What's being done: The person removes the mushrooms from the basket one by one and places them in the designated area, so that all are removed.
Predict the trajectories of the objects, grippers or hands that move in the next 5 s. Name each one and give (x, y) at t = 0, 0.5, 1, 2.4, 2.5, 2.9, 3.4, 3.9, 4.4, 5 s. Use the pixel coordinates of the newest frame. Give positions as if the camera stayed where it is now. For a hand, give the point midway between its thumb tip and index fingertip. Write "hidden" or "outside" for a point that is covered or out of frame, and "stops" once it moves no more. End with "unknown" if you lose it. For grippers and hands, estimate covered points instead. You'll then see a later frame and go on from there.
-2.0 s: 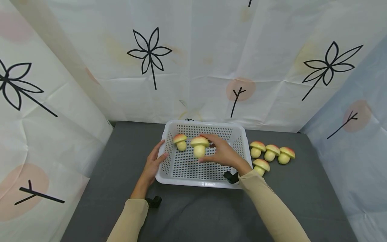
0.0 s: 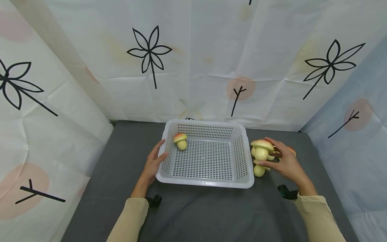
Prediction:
yellow toy mushroom with reddish cap: (262, 150) (275, 153) (281, 159) (276, 168) stops
right hand: (262, 151) (275, 154) (281, 160) (276, 170) (276, 170) (275, 170) (274, 170) (275, 170) (276, 169) (277, 165)

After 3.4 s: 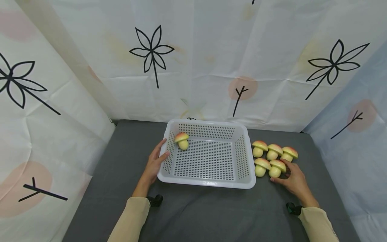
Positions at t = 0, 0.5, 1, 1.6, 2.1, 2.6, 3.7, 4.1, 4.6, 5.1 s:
right hand: (276, 171) (276, 170) (277, 170) (279, 165) (275, 158) (266, 151) (229, 141) (212, 140) (197, 139) (188, 140)

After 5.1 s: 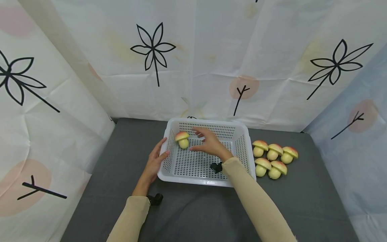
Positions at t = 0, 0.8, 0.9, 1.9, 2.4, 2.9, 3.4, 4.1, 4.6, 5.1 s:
yellow toy mushroom with reddish cap: (183, 140) (183, 139) (182, 140) (181, 147) (181, 147) (181, 145) (183, 143) (189, 145) (198, 146) (213, 146)
right hand: (189, 139) (181, 141) (180, 141) (178, 148) (177, 149) (178, 147) (179, 145) (186, 147) (195, 149) (210, 149)

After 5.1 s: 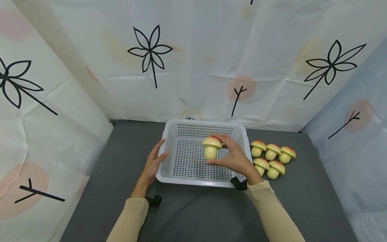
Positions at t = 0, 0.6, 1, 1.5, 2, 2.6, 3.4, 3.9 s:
yellow toy mushroom with reddish cap: (211, 147) (229, 147) (244, 145) (259, 146) (274, 148) (290, 155) (297, 168) (292, 172)
right hand: (208, 150) (227, 148) (242, 146) (257, 147) (273, 149) (291, 154) (298, 169) (293, 173)

